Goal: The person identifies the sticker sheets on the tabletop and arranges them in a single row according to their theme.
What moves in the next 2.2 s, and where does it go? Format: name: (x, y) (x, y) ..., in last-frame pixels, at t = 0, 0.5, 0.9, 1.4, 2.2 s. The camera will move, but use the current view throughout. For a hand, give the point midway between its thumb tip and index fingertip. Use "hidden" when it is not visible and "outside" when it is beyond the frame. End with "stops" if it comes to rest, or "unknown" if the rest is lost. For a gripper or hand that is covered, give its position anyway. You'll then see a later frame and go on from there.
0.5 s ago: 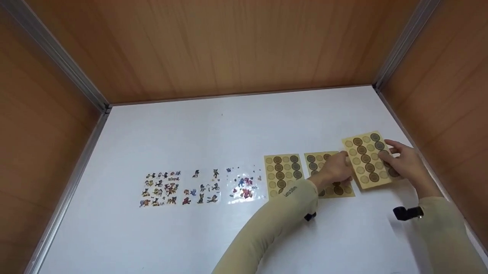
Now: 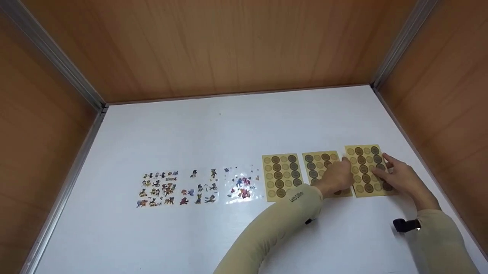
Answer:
left hand: (344, 168) (342, 168) (343, 168) (350, 174) (351, 177)

